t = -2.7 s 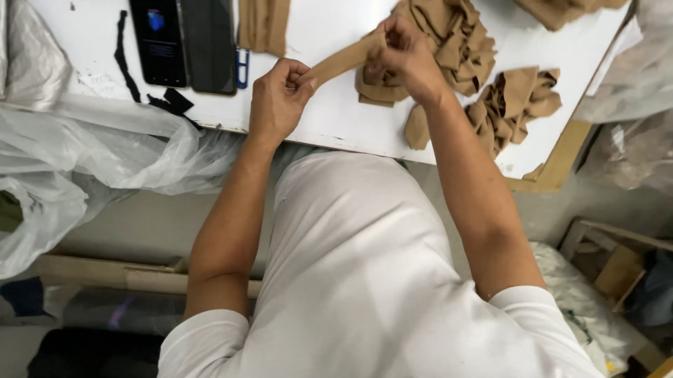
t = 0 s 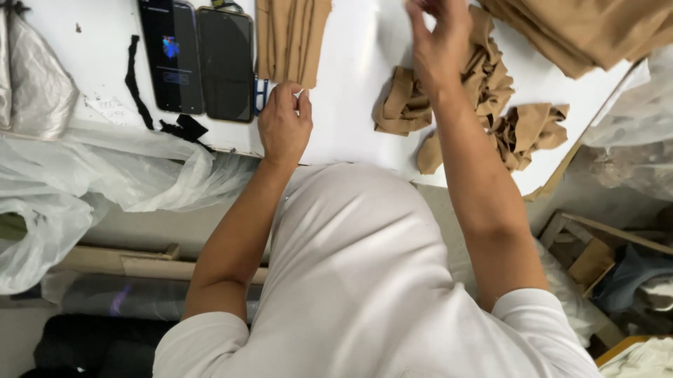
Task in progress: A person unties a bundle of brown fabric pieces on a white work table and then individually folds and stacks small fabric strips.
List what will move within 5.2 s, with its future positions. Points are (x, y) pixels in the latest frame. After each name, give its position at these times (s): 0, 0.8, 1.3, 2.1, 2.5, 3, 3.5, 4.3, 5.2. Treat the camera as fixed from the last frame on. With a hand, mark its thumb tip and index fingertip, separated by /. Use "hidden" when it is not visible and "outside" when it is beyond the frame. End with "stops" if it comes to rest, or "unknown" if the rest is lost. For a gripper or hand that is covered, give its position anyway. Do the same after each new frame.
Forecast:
brown fabric strip: hidden hidden hidden (497, 168) (500, 169) (525, 180) (511, 187) (509, 222) (463, 190)
left hand: (304, 94)/(297, 91) (445, 145)/(446, 141) (461, 126)/(468, 115) (452, 132)/(465, 126) (481, 171)/(488, 159) (516, 180)/(513, 172) (508, 168)/(502, 172) (503, 218)/(506, 203) (471, 179)/(464, 166)

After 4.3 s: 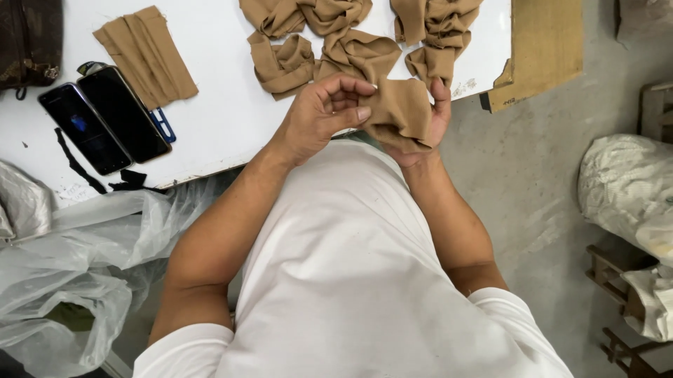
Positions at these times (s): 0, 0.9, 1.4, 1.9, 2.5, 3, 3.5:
brown fabric strip: (400, 112) (326, 107) (332, 119) (357, 97) (361, 125) (313, 99) (305, 101)
left hand: (367, 110)/(372, 93) (320, 90)/(312, 82) (289, 73)/(299, 67) (318, 118)/(333, 99) (329, 126)/(347, 130) (259, 69)/(265, 75) (252, 91)/(267, 61)
right hand: (433, 81)/(406, 94) (347, 109)/(343, 105) (357, 117)/(358, 89) (385, 105)/(379, 91) (394, 119)/(386, 87) (382, 117)/(377, 95) (360, 120)/(342, 90)

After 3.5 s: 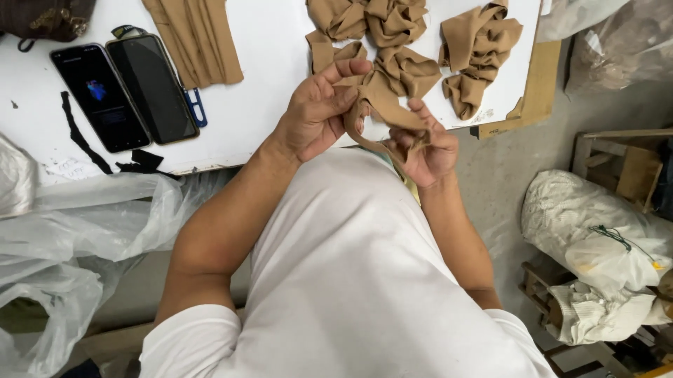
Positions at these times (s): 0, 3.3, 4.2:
brown fabric strip: (385, 110) (222, 33) (215, 8)
left hand: (354, 95)/(365, 69) (265, 94)/(261, 78) (377, 85)/(386, 59)
right hand: (424, 135)/(410, 105) outside (434, 93)/(434, 79)

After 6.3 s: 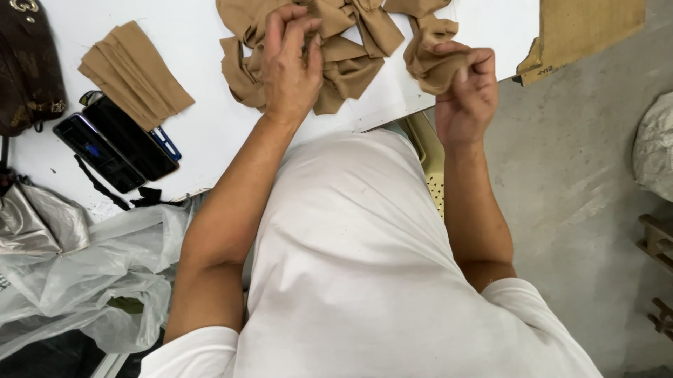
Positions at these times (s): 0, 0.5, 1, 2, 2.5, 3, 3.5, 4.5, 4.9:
brown fabric strip: hidden hidden (393, 84) (375, 90) (356, 87) (376, 88) (387, 126) (357, 96) (320, 110)
left hand: (311, 38)/(315, 24) (312, 47)/(318, 32) (371, 80)/(374, 63) (325, 65)/(327, 56) (316, 65)/(307, 64) (369, 101)/(351, 92) (390, 145)/(380, 133) (281, 77)/(277, 49) (249, 92)/(243, 77)
right hand: (446, 73)/(454, 68) (424, 69)/(437, 53) (429, 91)/(431, 76) (424, 114)/(422, 109) (406, 126)/(420, 94) (384, 93)/(401, 51) (445, 77)/(395, 53) (396, 112)/(385, 85) (394, 109)/(380, 91)

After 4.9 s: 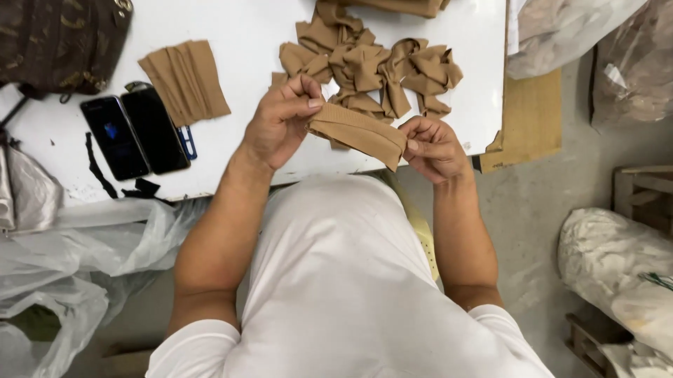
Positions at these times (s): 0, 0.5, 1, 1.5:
brown fabric strip: (357, 132) (314, 132) (315, 138) (295, 140)
left hand: (314, 102)/(312, 91) (269, 105)/(265, 92) (268, 124)/(277, 107) (268, 130)/(277, 124)
right hand: (409, 146)/(400, 132) (364, 156)/(355, 130) (363, 135)/(349, 114) (336, 142)/(335, 141)

